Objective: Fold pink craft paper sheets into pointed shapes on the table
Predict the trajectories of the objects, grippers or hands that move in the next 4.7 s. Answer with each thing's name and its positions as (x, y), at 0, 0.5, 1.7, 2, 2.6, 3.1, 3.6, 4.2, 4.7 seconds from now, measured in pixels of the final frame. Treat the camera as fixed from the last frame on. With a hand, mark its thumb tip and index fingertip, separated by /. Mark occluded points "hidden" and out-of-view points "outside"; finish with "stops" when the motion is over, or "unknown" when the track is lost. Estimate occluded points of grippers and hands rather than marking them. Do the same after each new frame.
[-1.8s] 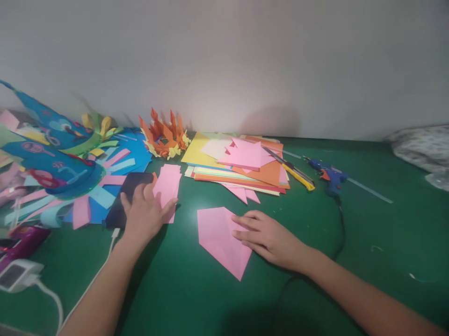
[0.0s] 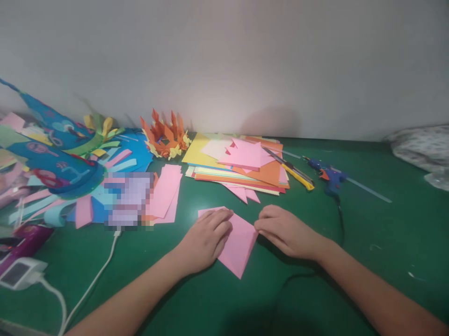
left hand: (226, 233)/(233, 232) (225, 234)/(230, 231) (208, 217)/(204, 204) (217, 224)/(222, 224) (227, 247)/(229, 238) (227, 253)/(232, 238) (228, 253)/(234, 239) (226, 247)/(232, 237) (217, 234)/(229, 234)
right hand: (261, 229)/(255, 235) (244, 240)/(236, 223) (238, 244)/(229, 223) (238, 244)/(228, 224) (239, 244)/(227, 223) (240, 245)/(230, 225) (240, 245)/(233, 232) (240, 245)/(234, 235) (240, 243)/(235, 239)

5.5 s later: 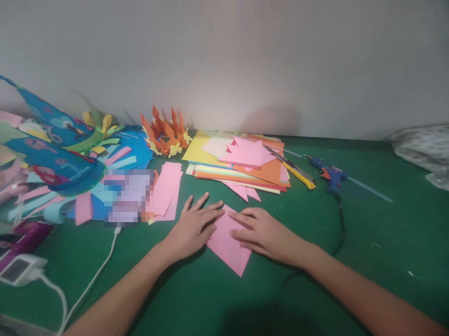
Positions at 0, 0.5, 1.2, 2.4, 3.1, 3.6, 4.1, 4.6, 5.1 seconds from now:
left hand: (213, 224)/(227, 212) (211, 230)/(220, 221) (208, 236)/(214, 226) (200, 234)/(199, 238) (200, 234)/(203, 235) (206, 231)/(214, 234) (215, 237)/(221, 238) (205, 232)/(217, 232) (209, 228)/(220, 228)
right hand: (241, 242)/(233, 235) (241, 242)/(233, 235) (241, 243)/(232, 234) (241, 242)/(227, 221) (241, 243)/(227, 222) (241, 242)/(227, 220) (241, 243)/(228, 230) stops

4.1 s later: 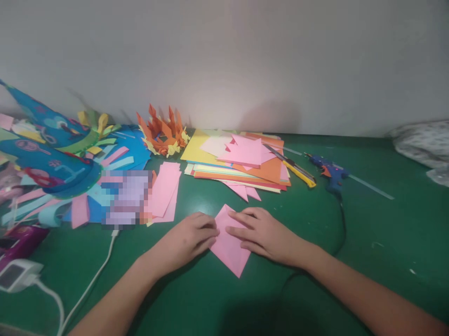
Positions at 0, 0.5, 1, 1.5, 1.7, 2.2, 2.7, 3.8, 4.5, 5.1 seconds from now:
left hand: (214, 238)/(221, 239) (204, 233)/(217, 233) (208, 229)/(219, 228) (204, 229)/(230, 209) (205, 226)/(226, 203) (212, 217)/(226, 208) (223, 201)/(225, 198) (240, 243)/(237, 220) (240, 243)/(235, 222) (242, 245)/(234, 225)
right hand: (241, 244)/(228, 231) (241, 242)/(227, 231) (241, 242)/(227, 231) (241, 243)/(227, 231) (241, 243)/(227, 231) (241, 242)/(226, 231) (241, 243)/(227, 231) (251, 210)/(243, 207) (252, 218)/(244, 219) (252, 217)/(243, 219)

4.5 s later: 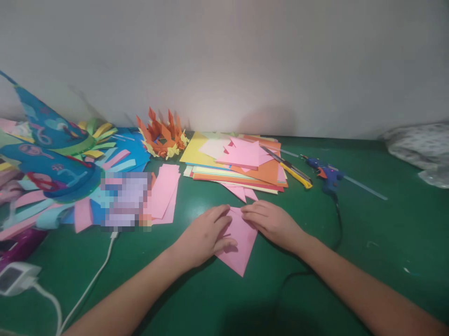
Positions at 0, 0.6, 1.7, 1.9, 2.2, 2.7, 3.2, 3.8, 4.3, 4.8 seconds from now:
left hand: (238, 244)/(233, 223) (240, 246)/(233, 226) (244, 246)/(235, 213) (244, 249)/(236, 216) (243, 247)/(235, 215) (244, 247)/(233, 217) (242, 242)/(230, 217) (223, 221)/(225, 223) (222, 217)/(228, 212) (222, 218)/(225, 211)
right hand: (250, 219)/(242, 220) (250, 218)/(242, 220) (261, 211)/(250, 216) (260, 209)/(248, 211) (245, 216)/(245, 212) (246, 215)/(249, 212) (246, 218)/(239, 216) (244, 227)/(237, 230) (245, 233)/(239, 234) (246, 234)/(238, 233)

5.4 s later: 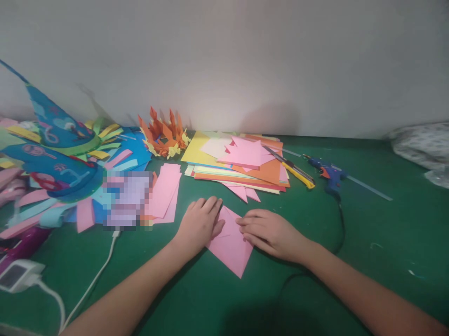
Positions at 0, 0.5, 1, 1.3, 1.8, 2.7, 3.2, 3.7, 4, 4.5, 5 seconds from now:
left hand: (222, 219)/(222, 205) (222, 217)/(224, 212) (226, 227)/(222, 214) (225, 233)/(222, 217) (212, 212)/(212, 203) (211, 216)/(216, 220) (210, 219)/(215, 224) (212, 221)/(218, 225) (209, 218)/(226, 215) (198, 220)/(218, 219) (204, 211)/(204, 216)
right hand: (246, 235)/(238, 234) (246, 234)/(239, 234) (246, 230)/(241, 234) (244, 228)/(240, 231) (242, 224)/(236, 225) (243, 223)/(231, 220) stops

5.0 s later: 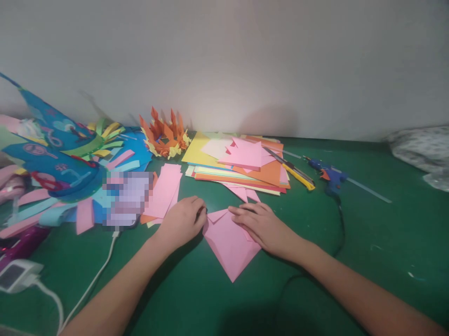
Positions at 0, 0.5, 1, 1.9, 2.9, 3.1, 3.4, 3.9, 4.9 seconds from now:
folded pink paper sheet: (232, 241) (232, 241) (232, 241) (234, 243) (245, 259) (236, 241) (229, 228) (232, 225) (234, 224)
left hand: (205, 211)/(204, 217) (226, 229)/(225, 229) (228, 237)/(227, 232) (243, 249)/(228, 228) (249, 266)/(241, 244) (240, 240)/(232, 229) (226, 218)/(225, 219) (227, 234)/(227, 221) (230, 226)/(225, 220)
right hand: (245, 225)/(231, 221) (244, 224)/(232, 220) (244, 223)/(231, 214) (245, 230)/(247, 225) (249, 218)/(247, 231) (249, 220)/(238, 222) (248, 222)/(236, 215) (250, 218)/(250, 218) (250, 214)/(252, 216)

